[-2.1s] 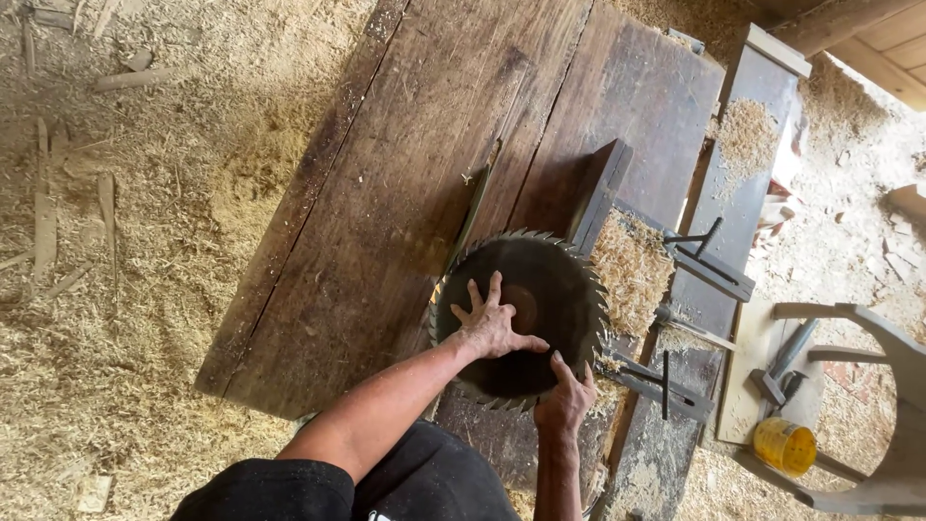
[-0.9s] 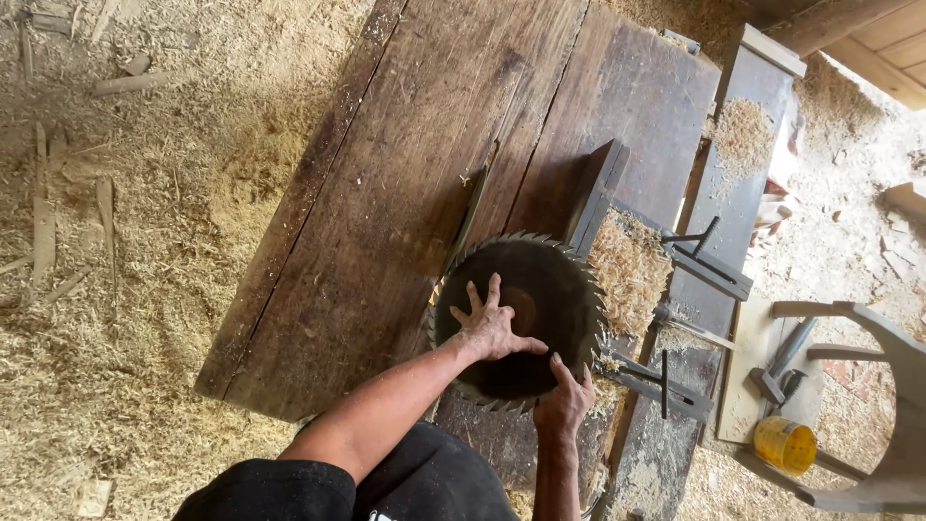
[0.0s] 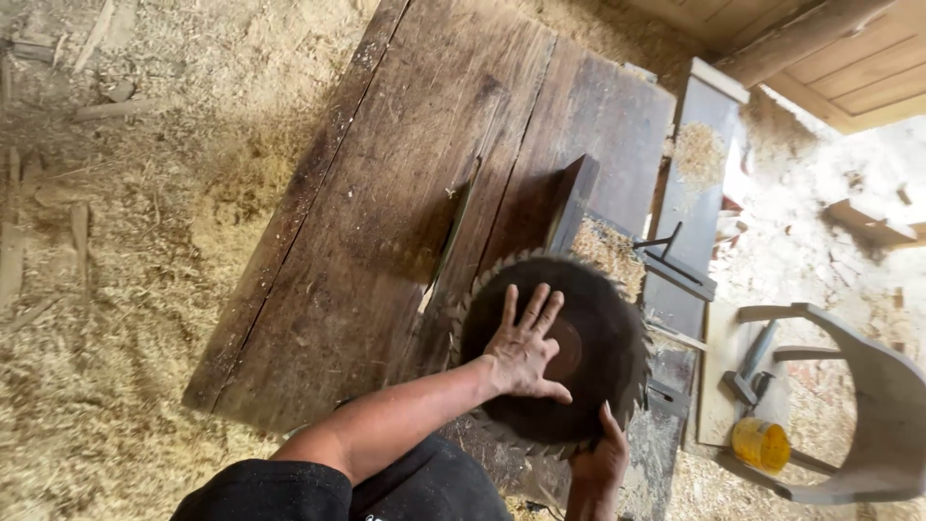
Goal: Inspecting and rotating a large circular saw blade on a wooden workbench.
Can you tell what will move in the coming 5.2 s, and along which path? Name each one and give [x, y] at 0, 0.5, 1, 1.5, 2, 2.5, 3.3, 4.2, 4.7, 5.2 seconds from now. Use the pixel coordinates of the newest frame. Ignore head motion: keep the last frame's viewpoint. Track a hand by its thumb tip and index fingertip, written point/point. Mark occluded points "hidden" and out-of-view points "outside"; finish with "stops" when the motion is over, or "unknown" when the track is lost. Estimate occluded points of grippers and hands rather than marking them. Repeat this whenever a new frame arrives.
large circular saw blade: [551, 350] [547, 371] [544, 368] [522, 348] [506, 333] [499, 332] [472, 331] stops
left hand: [564, 400]/[542, 346] [546, 428]/[545, 376] [559, 422]/[534, 376] [549, 383]/[510, 350] [531, 366]/[493, 340] [526, 362]/[488, 338] [495, 357]/[461, 335] stops
right hand: [605, 403]/[595, 395] [576, 435]/[569, 422] [583, 440]/[573, 423] [574, 393]/[569, 382] [547, 371]/[549, 364] [541, 368]/[540, 362] [520, 363]/[517, 356] [527, 369]/[524, 364] stops

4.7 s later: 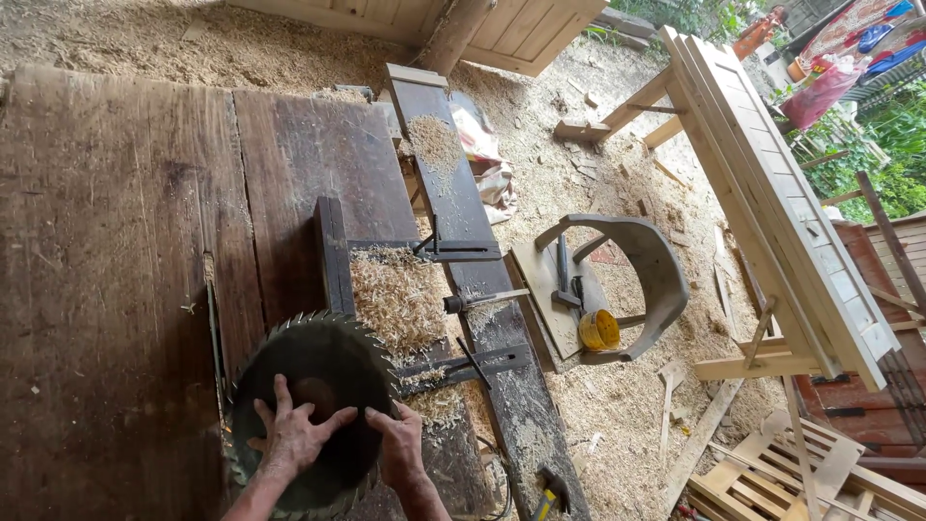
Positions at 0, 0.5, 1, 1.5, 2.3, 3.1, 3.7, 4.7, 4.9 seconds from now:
large circular saw blade: [314, 411] [313, 414] [338, 390] [385, 378] [374, 385] [366, 385] [387, 377] [349, 388] [346, 388]
left hand: [352, 415]/[311, 415] [351, 417]/[311, 416] [379, 394]/[343, 390] [413, 431]/[383, 391] [404, 431]/[364, 406] [403, 411]/[357, 390] [369, 415]/[376, 380] [385, 399]/[345, 394] [382, 397]/[344, 395]
right hand: [369, 410]/[366, 409] [369, 413]/[365, 414] [401, 393]/[397, 388] [460, 400]/[452, 395] [457, 405]/[437, 395] [439, 402]/[423, 398] [431, 416]/[415, 405] [405, 402]/[400, 403] [400, 412]/[399, 399]

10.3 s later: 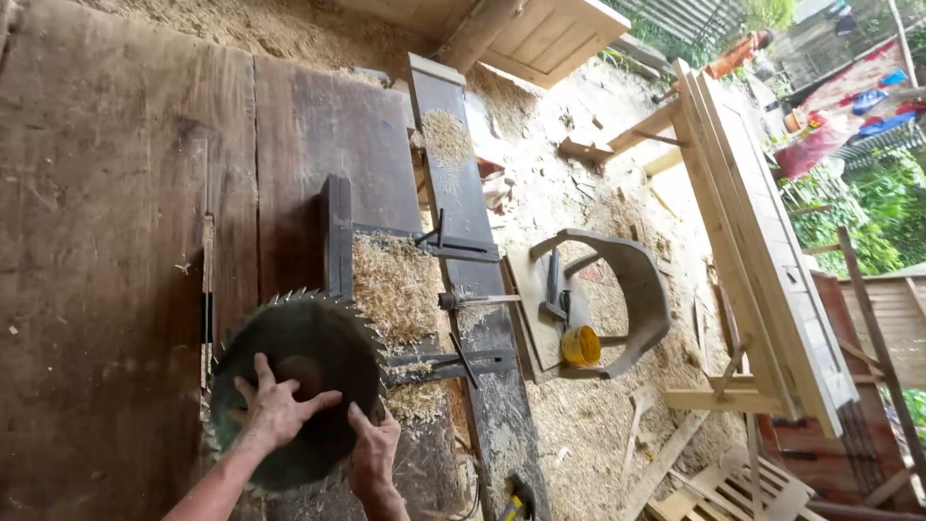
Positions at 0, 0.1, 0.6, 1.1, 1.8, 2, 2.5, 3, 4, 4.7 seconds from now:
large circular saw blade: [297, 389] [297, 390] [289, 394] [311, 391] [368, 365] [366, 368] [366, 365] [352, 359] [334, 358] [333, 357]
left hand: [336, 398]/[299, 395] [339, 399]/[300, 392] [333, 397]/[295, 398] [358, 401]/[316, 385] [365, 393]/[371, 364] [376, 423]/[367, 372] [395, 412]/[363, 379] [390, 383]/[342, 366] [375, 373]/[326, 367] [372, 370]/[329, 374]
right hand: [352, 403]/[348, 399] [354, 403]/[351, 400] [352, 404]/[348, 403] [391, 393]/[383, 390] [407, 412]/[396, 406] [422, 408]/[411, 401] [428, 418]/[414, 406] [405, 391]/[407, 380] [388, 370]/[387, 367] [386, 367]/[384, 363]

